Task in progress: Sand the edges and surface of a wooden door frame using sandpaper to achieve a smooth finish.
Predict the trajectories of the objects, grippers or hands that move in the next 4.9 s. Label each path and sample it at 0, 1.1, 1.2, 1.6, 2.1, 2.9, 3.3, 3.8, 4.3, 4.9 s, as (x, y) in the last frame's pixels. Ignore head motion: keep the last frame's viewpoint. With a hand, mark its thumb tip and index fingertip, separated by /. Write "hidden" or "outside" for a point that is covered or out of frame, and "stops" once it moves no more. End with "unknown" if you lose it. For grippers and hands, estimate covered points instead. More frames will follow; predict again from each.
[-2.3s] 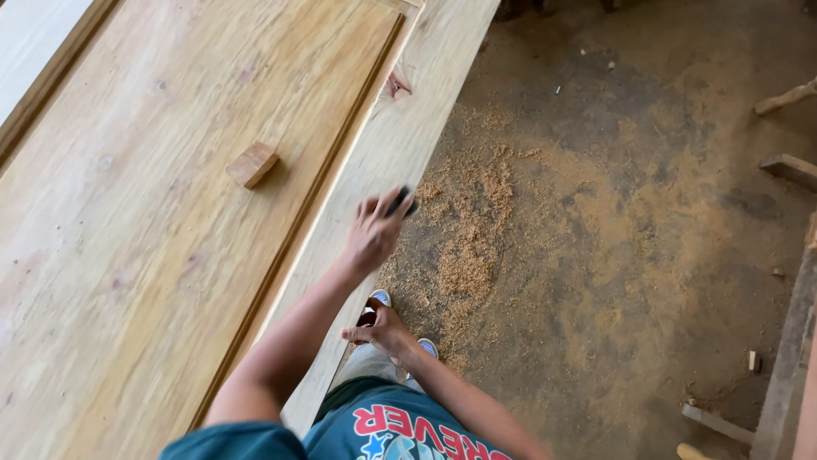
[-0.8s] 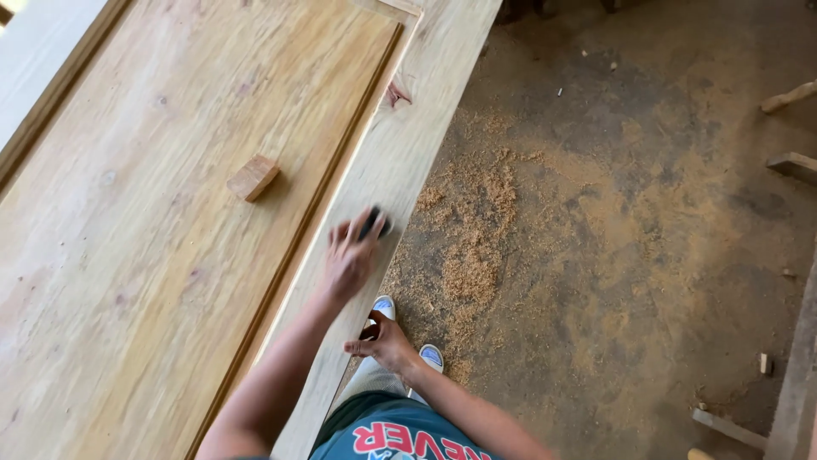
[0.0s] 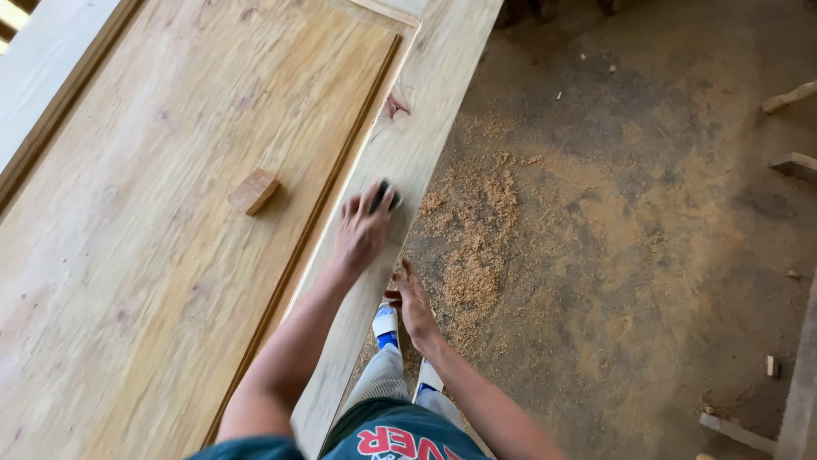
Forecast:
dark gray sandpaper pad: (384, 198) (402, 121) (382, 178) (394, 140) (338, 251) (340, 233) (392, 100) (377, 151) (350, 223) (383, 163)
left hand: (389, 212)/(396, 190) (411, 139)/(415, 111) (387, 197)/(390, 170) (400, 156)/(404, 131) (341, 266)/(344, 246) (340, 249)/(346, 228) (395, 117)/(396, 91) (379, 167)/(384, 142) (351, 238)/(357, 217) (390, 179)/(394, 154)
right hand: (396, 271)/(403, 259) (398, 207)/(417, 191) (396, 212)/(414, 193) (399, 209)/(420, 189) (399, 214)/(418, 194) (401, 214)/(420, 193) (408, 214)/(426, 196) (407, 210)/(427, 190) (406, 213)/(425, 193) (414, 215)/(429, 194)

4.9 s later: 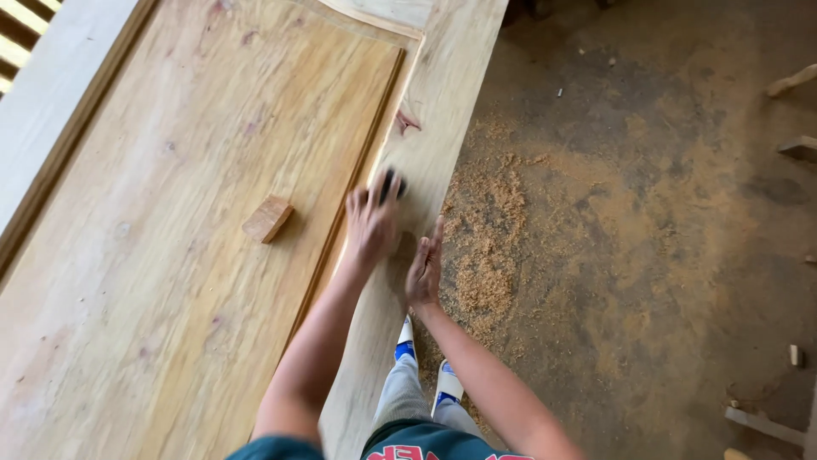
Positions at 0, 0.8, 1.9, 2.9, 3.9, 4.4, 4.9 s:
dark gray sandpaper pad: (392, 187) (405, 220) (393, 244) (425, 214) (464, 109) (434, 208) (474, 123)
left hand: (399, 202)/(402, 177) (409, 234)/(415, 211) (395, 264)/(402, 242) (427, 225)/(436, 212) (462, 127)/(476, 103) (431, 224)/(442, 206) (475, 135)/(488, 116)
right hand: (425, 239)/(439, 216) (431, 237)/(442, 214) (388, 296)/(425, 241) (455, 250)/(460, 226) (450, 229)/(456, 212) (448, 225)/(431, 213) (412, 238)/(435, 218)

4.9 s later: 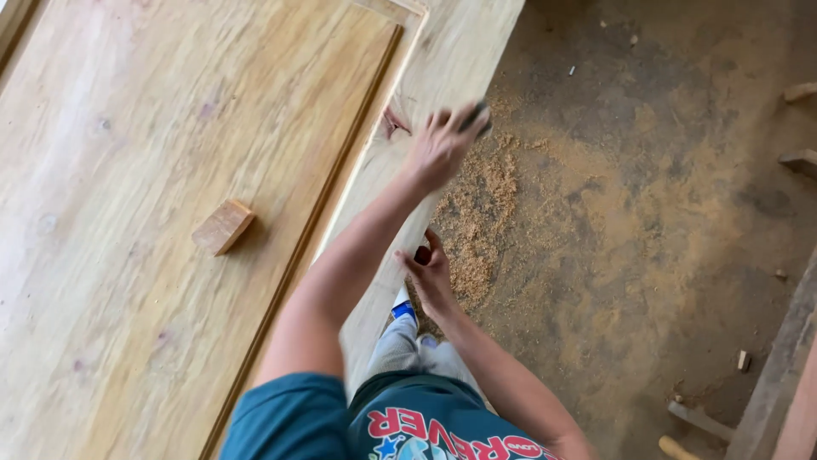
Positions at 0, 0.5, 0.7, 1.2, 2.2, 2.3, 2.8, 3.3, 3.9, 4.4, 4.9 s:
dark gray sandpaper pad: (475, 120) (393, 165) (377, 173) (363, 164) (375, 119) (390, 87) (350, 180) (383, 117) (413, 26) (413, 58) (393, 132)
left hand: (475, 135)/(492, 115) (399, 181)/(404, 164) (391, 186)/(384, 170) (368, 174)/(366, 157) (383, 136)/(386, 111) (391, 107)/(398, 77) (352, 199)/(354, 174) (384, 136)/(391, 109) (416, 43)/(417, 12) (417, 79)/(425, 48) (396, 150)/(400, 125)
right hand: (389, 251)/(419, 225) (290, 418)/(287, 356) (277, 432)/(261, 375) outside/(217, 422) (385, 198)/(408, 165) (399, 197)/(421, 167) (407, 187)/(430, 161) (411, 188)/(434, 164) (416, 182)/(443, 159) stops

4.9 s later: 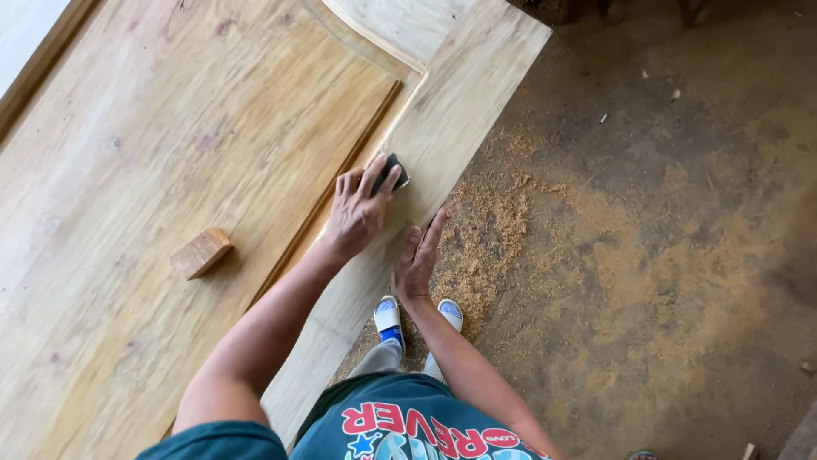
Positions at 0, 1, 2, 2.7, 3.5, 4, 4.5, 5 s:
dark gray sandpaper pad: (391, 175) (456, 85) (442, 168) (470, 142) (457, 173) (431, 194) (408, 202) (407, 202)
left hand: (391, 193)/(399, 170) (453, 105)/(468, 75) (446, 184)/(462, 160) (476, 156)/(490, 132) (460, 188)/(468, 166) (435, 208)/(424, 186) (437, 246)/(419, 213) (403, 293)/(393, 269)
right hand: (411, 227)/(439, 205) (420, 219)/(445, 197) (427, 222)/(445, 199) (444, 243)/(443, 220) (464, 273)/(453, 258) (448, 218)/(446, 202) (398, 209)/(406, 200) (398, 214)/(415, 186)

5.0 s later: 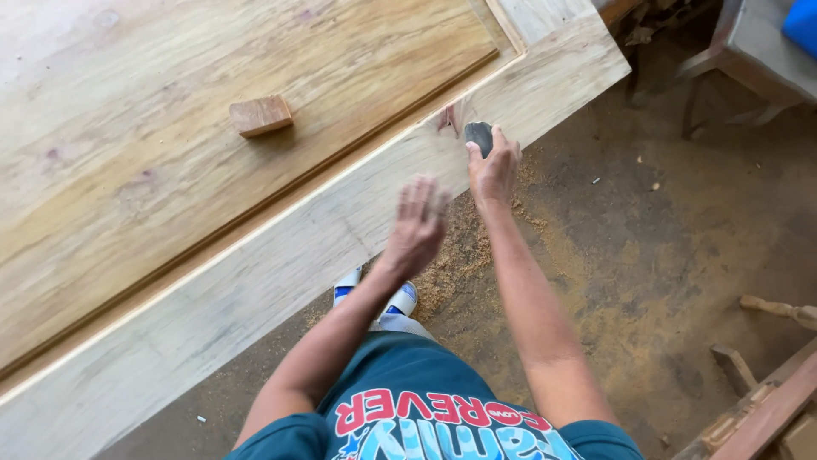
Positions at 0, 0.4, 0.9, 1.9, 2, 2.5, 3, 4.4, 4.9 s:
dark gray sandpaper pad: (479, 138) (482, 134) (480, 136) (544, 72) (575, 46) (538, 73) (616, 25) (548, 72) (591, 28)
left hand: (440, 215)/(448, 185) (305, 243)/(281, 226) (310, 237)/(292, 218) (277, 182)/(247, 157) (279, 183)/(250, 159) (287, 178)/(257, 159) (284, 191)/(253, 173) (294, 187)/(266, 163) (290, 197)/(261, 177)
right hand: (465, 145)/(493, 127) (471, 143)/(497, 124) (472, 141)/(484, 117) (536, 62)/(541, 70) (566, 41)/(573, 38) (528, 69)/(540, 69) (610, 19)/(620, 19) (539, 70)/(550, 65) (581, 21)/(592, 21)

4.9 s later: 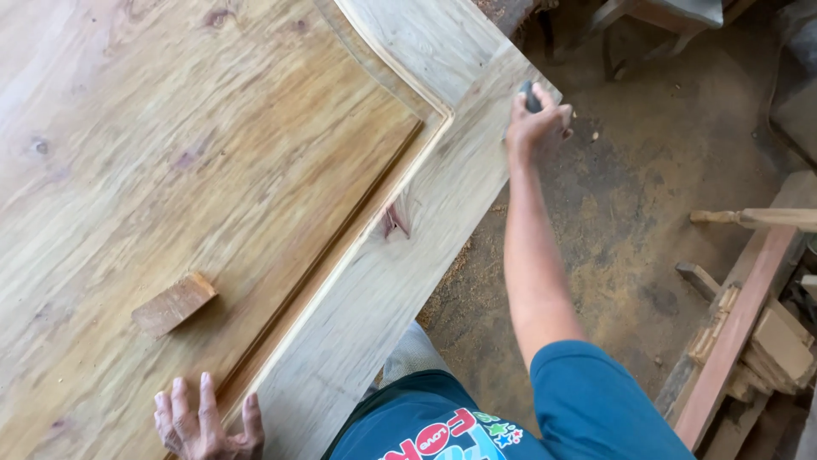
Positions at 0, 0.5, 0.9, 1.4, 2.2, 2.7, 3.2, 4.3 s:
dark gray sandpaper pad: (531, 98) (526, 94) (486, 162) (547, 44) (509, 80) (538, 47) (435, 185) (425, 182)
left hand: (250, 395)/(206, 381) (255, 395)/(207, 379) (255, 396)/(213, 379) (259, 393)/(209, 379) (257, 392)/(213, 380) (267, 392)/(217, 373) (252, 395)/(208, 374) (258, 400)/(211, 377)
right hand: (519, 94)/(529, 90) (514, 94)/(527, 82) (471, 162)/(484, 155) (538, 42)/(549, 38) (496, 83)/(512, 69) (527, 47)/(539, 36) (419, 189)/(434, 173) (409, 190)/(424, 173)

